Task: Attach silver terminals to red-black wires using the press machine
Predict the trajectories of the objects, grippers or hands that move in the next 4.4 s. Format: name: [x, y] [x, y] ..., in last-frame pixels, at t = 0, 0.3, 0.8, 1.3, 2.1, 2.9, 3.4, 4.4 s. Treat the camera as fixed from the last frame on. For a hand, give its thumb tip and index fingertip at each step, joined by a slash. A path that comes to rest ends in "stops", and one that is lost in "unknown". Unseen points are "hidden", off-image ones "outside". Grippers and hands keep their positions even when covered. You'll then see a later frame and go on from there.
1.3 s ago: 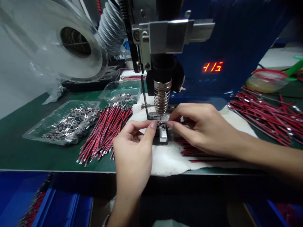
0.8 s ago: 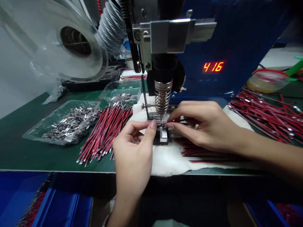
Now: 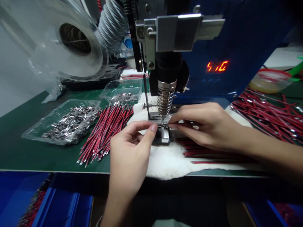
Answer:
red-black wire: [184, 125] [184, 124] [184, 124] [185, 125] [196, 122] [195, 123] [191, 125] [183, 125]
right hand: [175, 126]/[169, 129] [176, 126]/[169, 130] [176, 125]/[169, 127] [175, 126]/[169, 126] [192, 125]/[181, 127] [187, 127]/[181, 130] [179, 126]/[172, 132] [174, 127]/[166, 132]

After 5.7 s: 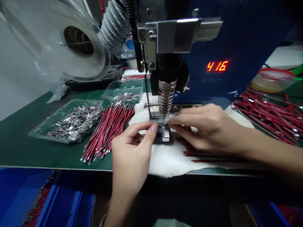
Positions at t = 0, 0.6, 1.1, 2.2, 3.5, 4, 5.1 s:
red-black wire: [184, 125] [184, 125] [183, 126] [183, 126] [196, 146] [113, 153] hidden
small silver terminal: [159, 125] [159, 125] [159, 125] [159, 126] [158, 140] hidden hidden
left hand: [158, 126]/[157, 126] [158, 126]/[156, 126] [158, 126]/[158, 127] [158, 126]/[156, 127] [188, 151]/[192, 181] [118, 122]/[112, 138] [82, 118]/[80, 117]
right hand: [177, 127]/[171, 130] [177, 127]/[171, 130] [176, 126]/[170, 130] [177, 126]/[170, 130] [175, 149]/[176, 153] [201, 136]/[198, 139] [204, 137]/[207, 145]

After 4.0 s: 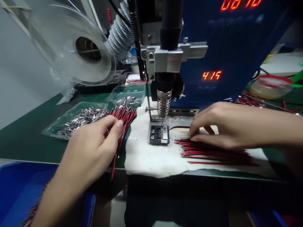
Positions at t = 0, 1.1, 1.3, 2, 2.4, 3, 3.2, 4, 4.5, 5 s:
red-black wire: [116, 151] hidden hidden hidden [197, 137] [186, 135] [185, 130] [184, 127] [185, 126] [183, 127]
small silver terminal: hidden hidden hidden hidden [85, 105] [150, 118] [155, 121] [156, 121] [157, 122] [160, 124]
left hand: [122, 124]/[116, 138] [89, 120]/[87, 119] [94, 121]/[89, 120] [93, 121]/[89, 121] [86, 109]/[84, 108] [152, 119]/[149, 120] [156, 121]/[154, 122] [156, 123]/[154, 124] [157, 123]/[155, 123] [161, 125]/[159, 125]
right hand: [197, 139]/[194, 142] [200, 140]/[203, 148] [200, 140]/[202, 147] unknown

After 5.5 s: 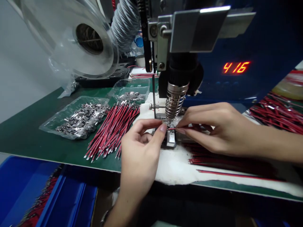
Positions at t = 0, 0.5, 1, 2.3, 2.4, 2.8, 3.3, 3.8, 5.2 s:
right hand: [184, 130]/[175, 134] [186, 131]/[177, 135] [182, 130]/[175, 131] [181, 129]/[180, 133] [181, 129]/[180, 133] [183, 127]/[181, 131] [181, 127]/[179, 131] [181, 129]/[179, 132] [179, 129]/[180, 134]

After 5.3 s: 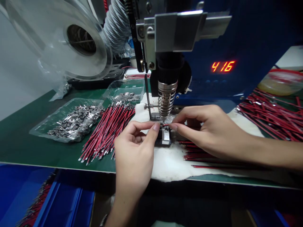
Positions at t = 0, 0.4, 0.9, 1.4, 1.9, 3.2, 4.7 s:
left hand: [161, 123]/[157, 126] [160, 123]/[157, 126] [160, 124]/[156, 127] [160, 125]/[156, 127] [160, 124]/[156, 127] [160, 124]/[156, 126] [127, 89]/[126, 89]

